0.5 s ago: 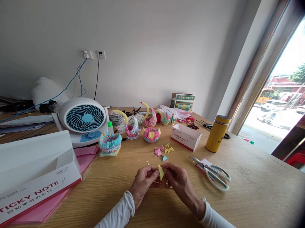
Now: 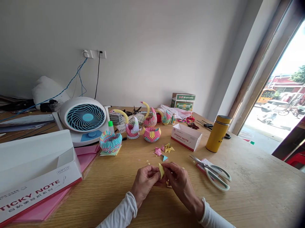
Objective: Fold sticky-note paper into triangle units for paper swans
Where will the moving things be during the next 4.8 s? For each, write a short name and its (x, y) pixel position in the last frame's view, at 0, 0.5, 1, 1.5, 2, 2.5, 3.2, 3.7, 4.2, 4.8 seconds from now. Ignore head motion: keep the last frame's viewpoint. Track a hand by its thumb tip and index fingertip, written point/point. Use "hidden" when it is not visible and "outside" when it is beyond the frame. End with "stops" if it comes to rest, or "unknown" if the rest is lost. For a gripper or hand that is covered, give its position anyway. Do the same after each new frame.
left hand: (165, 173)/(163, 173) (166, 173)/(164, 173) (164, 170)/(164, 170) (162, 170)/(162, 169) (162, 170)/(162, 171) (162, 167)/(162, 173) (164, 170)/(163, 175) (165, 172)/(162, 175) (163, 171)/(163, 173) (162, 170)/(162, 171)
right hand: (163, 168)/(160, 170) (164, 167)/(161, 169) (164, 167)/(161, 167) (164, 167)/(159, 167) (164, 168)/(159, 169) (163, 168)/(159, 169) (164, 168)/(159, 168) (163, 170)/(160, 171) (163, 169)/(163, 166) (162, 170)/(164, 176)

